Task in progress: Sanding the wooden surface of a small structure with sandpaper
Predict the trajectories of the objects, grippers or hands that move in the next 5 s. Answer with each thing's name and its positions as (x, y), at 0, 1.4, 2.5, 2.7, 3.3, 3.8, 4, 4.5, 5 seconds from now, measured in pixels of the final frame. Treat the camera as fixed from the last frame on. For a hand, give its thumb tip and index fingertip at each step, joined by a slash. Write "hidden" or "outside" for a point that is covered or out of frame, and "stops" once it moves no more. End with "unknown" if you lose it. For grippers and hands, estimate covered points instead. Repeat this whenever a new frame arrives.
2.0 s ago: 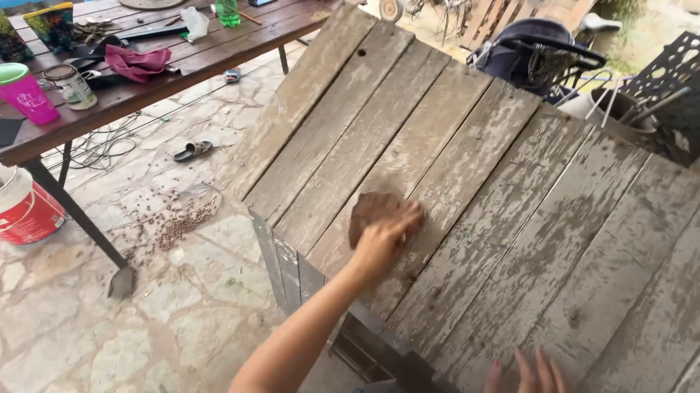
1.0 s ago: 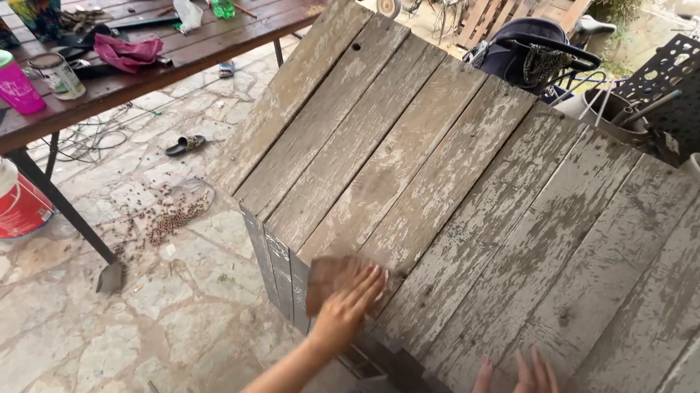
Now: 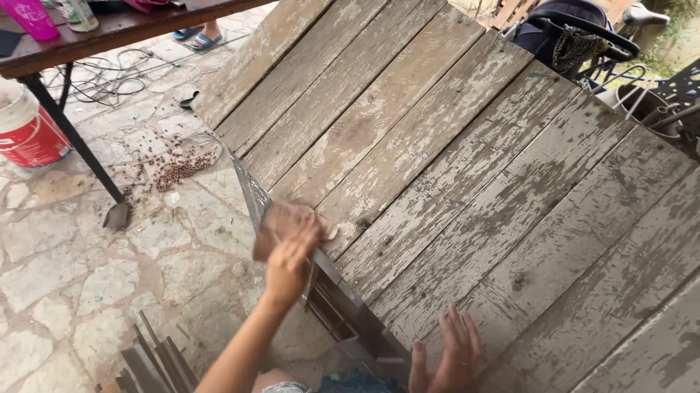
reddish-brown sandpaper sheet: (287, 230) (333, 315) (394, 177) (354, 224) (371, 204) (355, 249) (357, 255) (341, 212) (337, 233)
left hand: (306, 254)/(323, 234) (306, 297)/(317, 288) (206, 294)/(222, 291) (196, 298)/(212, 297) (207, 299)/(221, 300) (210, 297)/(226, 300) (211, 299)/(227, 300) (222, 295)/(236, 295) (206, 302)/(220, 301)
right hand: (418, 342)/(443, 317) (333, 329)/(331, 277) (356, 176)/(361, 183) (331, 233)/(330, 221) (355, 206)/(348, 187) (339, 254)/(328, 240) (345, 264)/(329, 252) (323, 221)/(310, 210) (319, 244)/(307, 235)

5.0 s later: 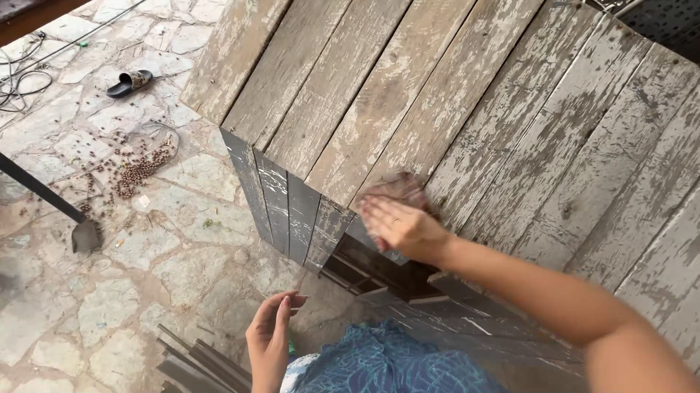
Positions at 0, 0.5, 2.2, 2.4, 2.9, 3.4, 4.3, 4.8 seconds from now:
reddish-brown sandpaper sheet: (397, 203) (406, 183) (451, 128) (442, 116) (420, 139) (468, 120) (474, 49) outside
left hand: (286, 302)/(296, 296) (292, 298)/(302, 291) (311, 282)/(316, 277) (326, 291)/(331, 286) (324, 309)/(327, 300) (302, 279)/(300, 256) (294, 248)/(307, 239) unknown
right hand: (381, 217)/(367, 212) (390, 205)/(373, 198) (434, 146)/(436, 144) (413, 137)/(413, 125) (402, 157)/(384, 150) (426, 126)/(448, 91) (479, 58)/(477, 18) (491, 6)/outside

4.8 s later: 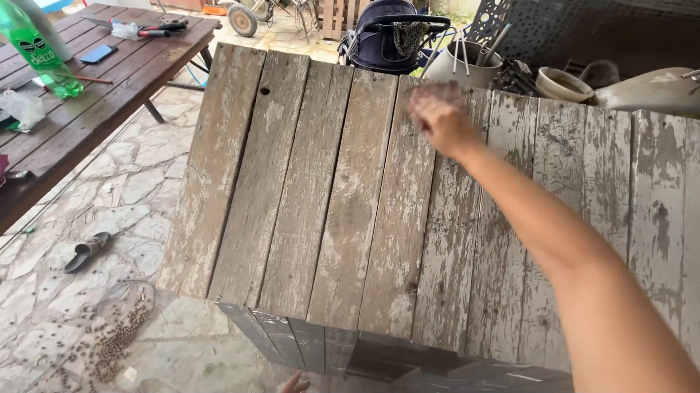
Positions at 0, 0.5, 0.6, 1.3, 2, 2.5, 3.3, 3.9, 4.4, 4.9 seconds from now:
reddish-brown sandpaper sheet: (435, 103) (434, 120) (397, 193) (415, 223) (387, 306) (396, 310) (428, 324) (404, 343) (395, 366) (339, 389)
right hand: (410, 118)/(407, 106) (417, 125)/(412, 137) (394, 197)/(379, 196) (410, 244)/(391, 233) (374, 332)/(358, 318) (382, 341)/(380, 312) (407, 330)/(392, 318) (388, 344)/(374, 325) (390, 387)/(387, 366) (350, 375)/(352, 364)

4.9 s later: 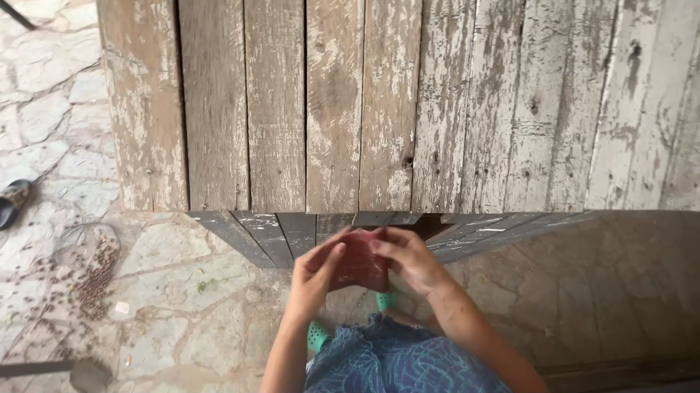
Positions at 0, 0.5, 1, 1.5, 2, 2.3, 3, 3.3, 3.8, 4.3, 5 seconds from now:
reddish-brown sandpaper sheet: (359, 260) (371, 258) (425, 276) (342, 257) (362, 192) (366, 191) (367, 199) (366, 203) (366, 188) (374, 213) (361, 208)
left hand: (352, 250)/(358, 235) (355, 254)/(352, 236) (432, 338)/(397, 296) (364, 264)/(371, 230) (401, 196)/(397, 176) (400, 199)/(401, 178) (404, 207)/(403, 185) (407, 213)/(406, 193) (407, 200)/(400, 181) (414, 218)/(402, 197) (399, 201)/(385, 183)
right hand: (366, 247)/(364, 239) (409, 256)/(395, 238) (436, 260)/(426, 248) (432, 263)/(415, 251) (455, 252)/(440, 241) (449, 261)/(433, 249) (488, 220)/(476, 199) (536, 152)/(553, 129) (503, 165)/(523, 133) (500, 165)/(522, 137) (492, 163)/(515, 136)

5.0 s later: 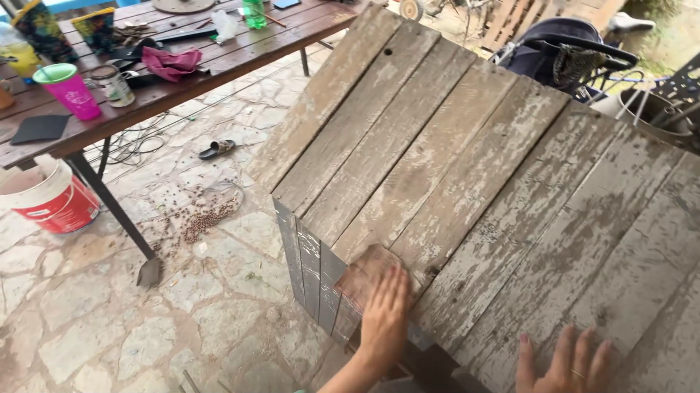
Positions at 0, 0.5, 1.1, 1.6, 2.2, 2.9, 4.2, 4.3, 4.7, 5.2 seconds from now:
reddish-brown sandpaper sheet: (372, 277) (377, 272) (371, 284) (388, 268) (385, 273) (372, 278) (370, 272) (371, 280) (363, 270) (386, 277)
left hand: (407, 298)/(404, 272) (416, 303)/(417, 287) (407, 311)/(412, 298) (413, 302)/(427, 290) (415, 309)/(425, 298) (399, 308)/(410, 298) (395, 295)/(404, 284) (392, 304)/(402, 295) (390, 299)/(398, 293) (405, 292)/(413, 284)

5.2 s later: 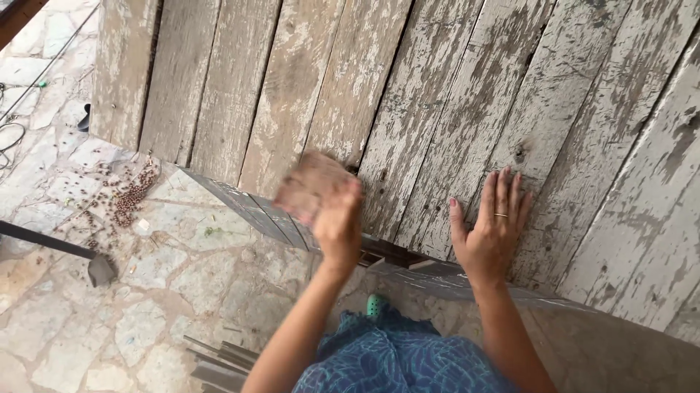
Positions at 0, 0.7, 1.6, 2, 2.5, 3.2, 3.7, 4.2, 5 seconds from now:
reddish-brown sandpaper sheet: (316, 190) (309, 193) (315, 221) (307, 207) (312, 189) (164, 273) (288, 264) (333, 250) (383, 94)
left hand: (341, 197)/(346, 186) (352, 206)/(354, 192) (351, 224)/(355, 209) (347, 217)/(349, 201) (347, 210)/(352, 194) (191, 255)/(194, 240) (259, 250)/(274, 239) (240, 254)/(245, 233) (236, 223)/(218, 190)
right hand: (452, 202)/(490, 174) (451, 206)/(488, 176) (448, 223)/(477, 186) (448, 222)/(477, 186) (447, 222)/(476, 186) (445, 224)/(477, 193) (316, 258)/(300, 221) (330, 256)/(330, 245) (369, 114)/(353, 75)

